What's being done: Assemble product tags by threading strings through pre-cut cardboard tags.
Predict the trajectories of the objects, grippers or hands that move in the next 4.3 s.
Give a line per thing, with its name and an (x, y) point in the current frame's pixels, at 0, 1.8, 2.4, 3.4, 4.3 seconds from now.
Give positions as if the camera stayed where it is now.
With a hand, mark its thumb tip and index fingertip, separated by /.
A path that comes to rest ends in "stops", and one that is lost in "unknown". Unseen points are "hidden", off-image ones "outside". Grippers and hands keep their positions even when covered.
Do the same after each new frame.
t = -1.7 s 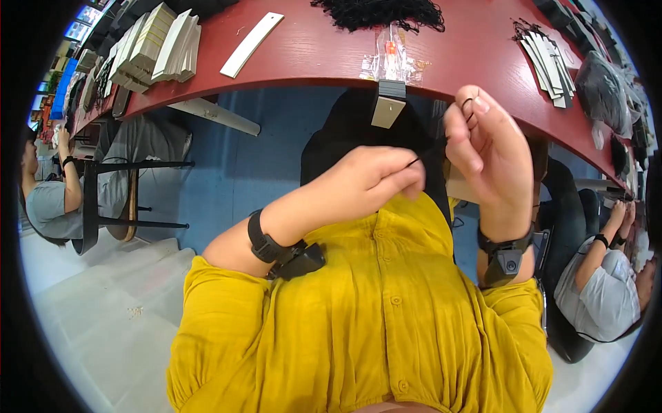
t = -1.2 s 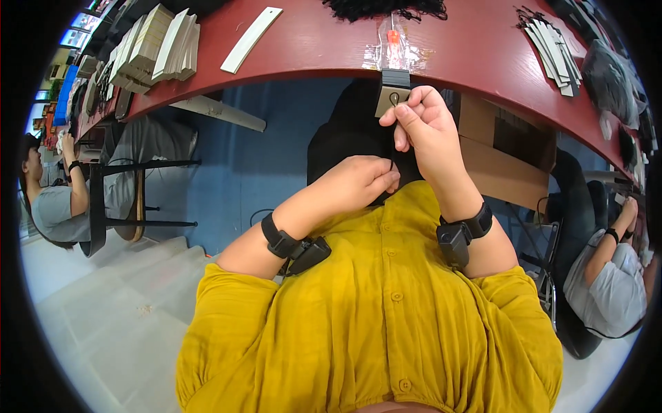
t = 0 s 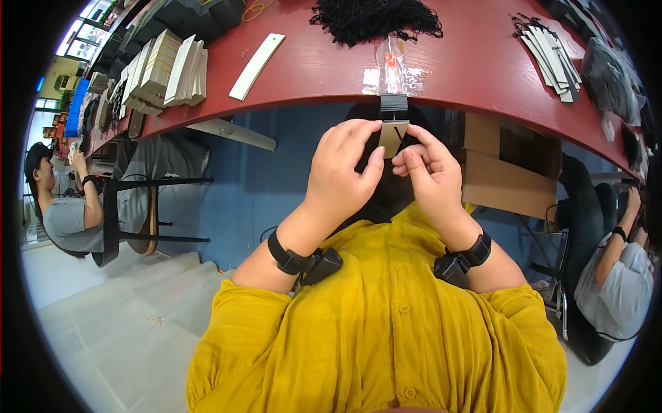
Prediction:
cardboard tag: (392, 138) hidden (409, 209) hidden hidden
cardboard tag: (257, 66) (257, 66) (257, 66) (377, 142) (393, 128)
black string loop: (400, 137) hidden (379, 178) hidden hidden
left hand: (378, 152)/(378, 122) (398, 194)/(406, 181) (372, 150)/(382, 166) (376, 153)/(381, 141) (382, 142)/(382, 135)
right hand: (405, 152)/(405, 126) (394, 190)/(392, 187) (396, 210)/(404, 206) (400, 158)/(401, 140) (446, 31)/(454, 30)

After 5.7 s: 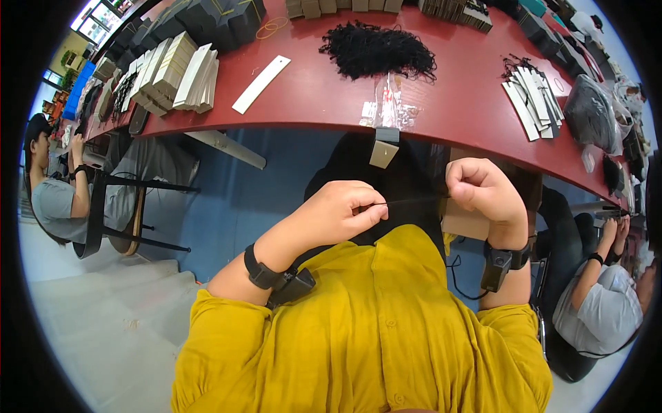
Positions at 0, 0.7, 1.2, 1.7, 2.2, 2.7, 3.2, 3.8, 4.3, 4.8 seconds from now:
cardboard tag: (383, 154) (383, 154) (384, 160) (383, 157) (382, 164) (380, 176) (380, 177) (405, 197) (423, 213) hidden
black string loop: (416, 198) (384, 180) (389, 168) (386, 170) (384, 171) (379, 171) (379, 169) (386, 183) (391, 193) hidden
left hand: (381, 209)/(382, 211) (384, 216)/(372, 219) (376, 192)/(376, 145) (368, 178)/(370, 144) (374, 162)/(376, 153) (375, 163)/(378, 163) (370, 167)/(374, 171) (384, 218)/(383, 215) (362, 167)/(367, 170) (255, 91)/(249, 81)
right hand: (445, 197)/(452, 198) (384, 156)/(394, 153) (391, 185)/(400, 151) (394, 176)/(395, 147) (389, 179)/(385, 182) (386, 171)/(387, 189) (382, 185)/(391, 196) (380, 214)/(380, 216) (410, 219)/(432, 214) (493, 92)/(504, 81)

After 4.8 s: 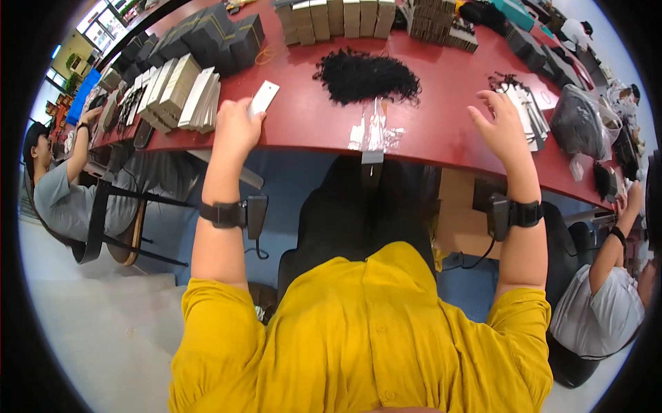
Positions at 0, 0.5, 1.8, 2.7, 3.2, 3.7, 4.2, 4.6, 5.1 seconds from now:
cardboard tag: (260, 103) (375, 190) hidden (373, 174) (371, 176) (373, 176) (379, 182) (378, 192) (375, 207)
black string loop: hidden hidden (418, 141) (377, 186) (377, 182) (376, 187) (377, 192) (380, 183) (376, 199)
left hand: (256, 113)/(250, 104) (370, 193)/(372, 190) (396, 181)/(395, 142) (364, 222)/(363, 209) (361, 200)/(362, 162) (359, 204)/(362, 169) (366, 186)/(368, 178) (373, 179)/(373, 180) (364, 192)/(370, 195)
right hand: (476, 110)/(487, 99) (380, 182)/(387, 182) (444, 127)/(441, 128) (382, 182)/(386, 175) (383, 196)/(385, 167) (380, 200)/(383, 169) (379, 200)/(377, 207) (379, 189)/(381, 207) (376, 207)/(383, 216)

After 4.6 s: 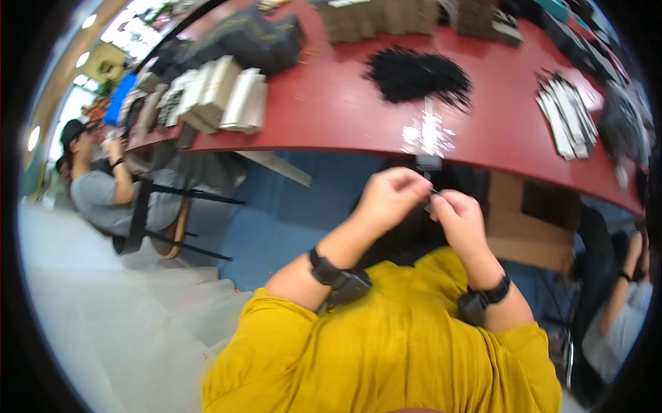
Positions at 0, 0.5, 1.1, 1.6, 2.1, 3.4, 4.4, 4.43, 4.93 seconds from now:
cardboard tag: (431, 200) (428, 216) (437, 237) (443, 253) (561, 127) hidden hidden hidden hidden
stack of white tags: (244, 100) (244, 100) (244, 100) (244, 100) (250, 102) (299, 87) (288, 101) stops
black string loop: (433, 191) (430, 209) (427, 220) (425, 228) hidden hidden hidden hidden hidden
left hand: (426, 187)/(426, 187) (418, 202)/(424, 205) (421, 239)/(427, 233) (409, 204)/(411, 206) (265, 121)/(229, 120) (312, 109)/(295, 90) (422, 198)/(424, 192) stops
right hand: (433, 199)/(434, 216) (428, 216)/(436, 226) (418, 236)/(417, 228) (433, 251)/(440, 251) (549, 120)/(557, 91) (501, 133)/(504, 125) (433, 195)/(435, 191) (433, 195)/(435, 192) (435, 193)/(439, 198)

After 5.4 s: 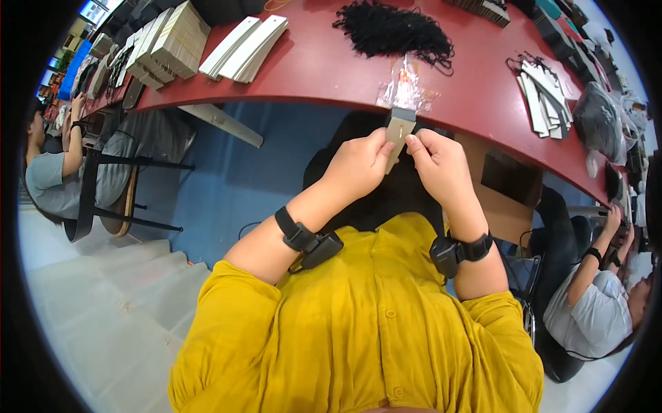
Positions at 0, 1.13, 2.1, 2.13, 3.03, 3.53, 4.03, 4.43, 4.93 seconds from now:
cardboard tag: (396, 141) (402, 135) (402, 135) (402, 135) (401, 135) (402, 145) (400, 136) (395, 169) (410, 160)
black string loop: hidden (475, 41) (396, 189) (392, 188) (399, 144) (399, 151) (403, 148) (407, 146) (411, 143)
left hand: (391, 145)/(392, 140) (434, 82)/(441, 64) (383, 206)/(377, 212) (380, 208)/(374, 213) (383, 168)/(388, 122) (377, 168)/(386, 128) (385, 141)/(387, 130) (396, 172)/(401, 163) (404, 141)/(403, 145)
right hand: (413, 137)/(417, 141) (498, 24)/(500, 25) (432, 143)/(425, 141) (417, 146)/(410, 144) (403, 158)/(411, 126) (402, 164)/(409, 132) (396, 159)/(393, 152) (412, 155)/(413, 176) (416, 148)/(423, 166)

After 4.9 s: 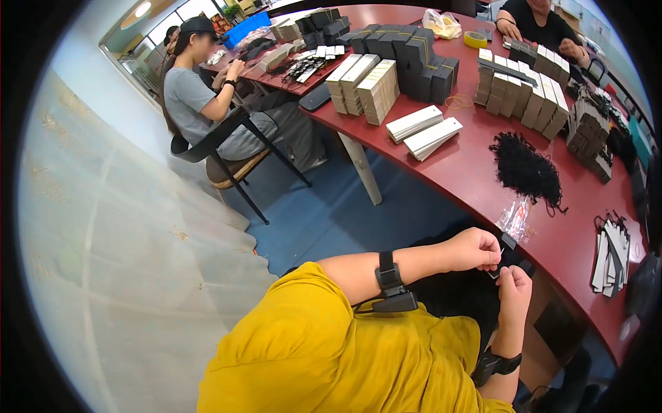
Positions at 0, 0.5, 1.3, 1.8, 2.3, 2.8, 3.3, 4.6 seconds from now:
cardboard tag: (495, 274) (495, 289) (494, 314) (606, 245) hidden hidden hidden hidden
cardboard tag: hidden hidden hidden hidden (483, 266) (488, 259) (491, 256) (494, 253)
black string loop: (501, 262) (487, 291) (484, 283) hidden hidden hidden hidden hidden
black string loop: hidden hidden hidden hidden hidden (556, 206) (569, 197) (483, 282)
left hand: (497, 259)/(495, 262) (475, 297)/(487, 295) (483, 255)/(479, 259) (427, 135)/(425, 119) (481, 266)/(484, 264) (488, 258)/(485, 257) (475, 260)/(479, 253) (480, 290)/(475, 299)
right hand: (502, 268)/(500, 284) (479, 286)/(483, 276) (481, 322)/(489, 318) (598, 259)/(609, 240) (491, 266)/(494, 262) (556, 221)/(560, 219) (582, 201)/(583, 202) (491, 275)/(485, 270)

